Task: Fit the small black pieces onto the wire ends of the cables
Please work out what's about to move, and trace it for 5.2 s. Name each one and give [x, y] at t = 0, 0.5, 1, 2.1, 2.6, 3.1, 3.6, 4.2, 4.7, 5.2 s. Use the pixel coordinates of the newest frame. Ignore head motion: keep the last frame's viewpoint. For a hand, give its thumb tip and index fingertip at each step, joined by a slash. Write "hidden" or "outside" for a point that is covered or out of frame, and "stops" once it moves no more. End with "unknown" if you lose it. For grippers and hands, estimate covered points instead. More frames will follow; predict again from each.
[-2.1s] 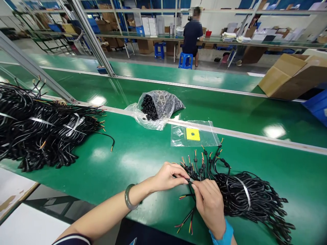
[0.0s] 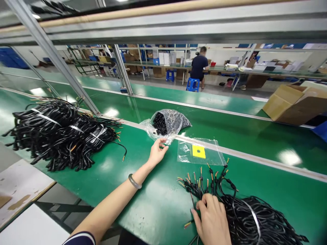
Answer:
small black grommet: hidden hidden [192, 147] [189, 180] [189, 187] [188, 187] [190, 197] [192, 203] [193, 206] [192, 206]
left hand: [166, 146]/[166, 140] [153, 133]/[155, 132] [190, 147]/[194, 149] [191, 179]/[190, 179] [191, 186]/[190, 186] [190, 187]/[189, 186] [191, 198]/[190, 194] [191, 205]/[192, 207] [192, 209]/[192, 212] [190, 210]/[190, 207]
right hand: [196, 205]/[199, 211] [199, 209]/[198, 212] [198, 208]/[197, 211] [200, 206]/[197, 206] [199, 205]/[196, 205] [199, 204]/[194, 204] [197, 205]/[193, 205] [199, 205]/[195, 212] [198, 206]/[194, 210] [198, 209]/[196, 220]

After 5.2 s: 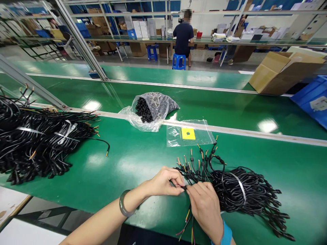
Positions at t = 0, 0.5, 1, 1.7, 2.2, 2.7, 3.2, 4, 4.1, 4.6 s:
left hand: [183, 192]/[183, 189] [182, 192]/[182, 191] [184, 191]/[185, 187] [186, 193]/[187, 191] [186, 189]/[186, 182] [182, 181]/[185, 180] [172, 164]/[178, 160] [148, 118]/[149, 117] [148, 117]/[149, 116] [181, 135]/[184, 134]
right hand: [191, 190]/[189, 198] [190, 190]/[188, 198] [190, 190]/[187, 195] [189, 190]/[187, 197] [190, 188]/[187, 188] [202, 193]/[196, 181] [199, 203]/[192, 205] [191, 191]/[188, 191] [191, 191]/[188, 191] [191, 194]/[188, 194]

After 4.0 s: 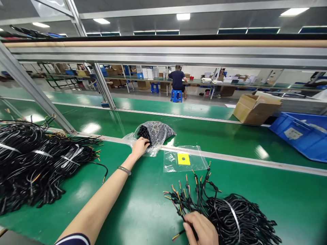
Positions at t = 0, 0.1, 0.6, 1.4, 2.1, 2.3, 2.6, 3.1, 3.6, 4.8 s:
small black grommet: hidden hidden [179, 158] [179, 180] [177, 195] [176, 195] [176, 195] [177, 195] [177, 196] [182, 211]
left hand: [148, 143]/[149, 142] [149, 142]/[149, 141] [178, 160]/[181, 160] [180, 179]/[179, 180] [177, 194]/[177, 195] [177, 194]/[177, 196] [177, 194]/[176, 196] [177, 195]/[176, 195] [178, 197]/[177, 196] [181, 216]/[182, 210]
right hand: [188, 223]/[184, 223] [187, 223]/[184, 224] [187, 225]/[185, 226] [190, 214]/[187, 209] [193, 214]/[188, 210] [192, 214]/[188, 209] [191, 216]/[186, 208] [192, 216]/[187, 208] [191, 217]/[184, 209] [190, 218]/[185, 220]

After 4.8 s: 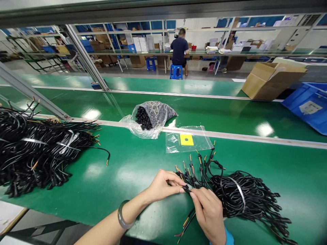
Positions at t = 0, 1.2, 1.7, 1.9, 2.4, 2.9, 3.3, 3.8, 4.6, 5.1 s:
small black grommet: hidden hidden hidden hidden hidden hidden hidden [145, 125] [180, 138] [184, 140]
left hand: [185, 193]/[186, 187] [188, 195]/[190, 192] [188, 195]/[190, 193] [190, 196]/[191, 193] [190, 197]/[187, 180] [171, 158]/[171, 154] [144, 129]/[146, 125] [146, 127]/[145, 127] [179, 140]/[178, 140] [181, 143]/[181, 146]
right hand: [194, 194]/[190, 195] [192, 195]/[188, 196] [193, 195]/[188, 194] [194, 196]/[187, 195] [193, 194]/[188, 191] [193, 195]/[190, 191] [198, 196]/[194, 192] [193, 202]/[187, 201] [193, 199]/[186, 197] [192, 199]/[186, 197]

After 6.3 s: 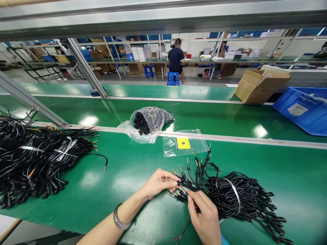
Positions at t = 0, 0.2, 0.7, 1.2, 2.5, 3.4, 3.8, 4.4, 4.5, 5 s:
small black grommet: [179, 182] [178, 183] [178, 183] [182, 191] [185, 196] [186, 198] [187, 199] [186, 196] stops
left hand: [180, 184]/[181, 182] [179, 186]/[180, 181] [179, 185]/[181, 181] [182, 194]/[183, 189] [185, 196]/[187, 196] [186, 199]/[189, 199] [187, 200]/[190, 198] [186, 197]/[188, 197] [187, 198]/[189, 197] [186, 203]/[186, 178]
right hand: [191, 198]/[185, 195] [191, 198]/[186, 195] [190, 199]/[185, 195] [190, 200]/[186, 198] [192, 203]/[187, 199] [191, 203]/[186, 203] [192, 202]/[186, 199] [193, 201]/[187, 198] stops

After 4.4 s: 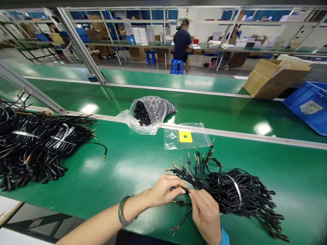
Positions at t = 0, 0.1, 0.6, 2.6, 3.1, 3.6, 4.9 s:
small black grommet: hidden hidden hidden [146, 121] [178, 136] [182, 136] [179, 172]
left hand: [186, 191]/[188, 190] [187, 192]/[188, 191] [185, 197]/[187, 172] [147, 123]/[149, 121] [177, 138]/[180, 138] [181, 139]/[182, 142] [181, 171]/[180, 171]

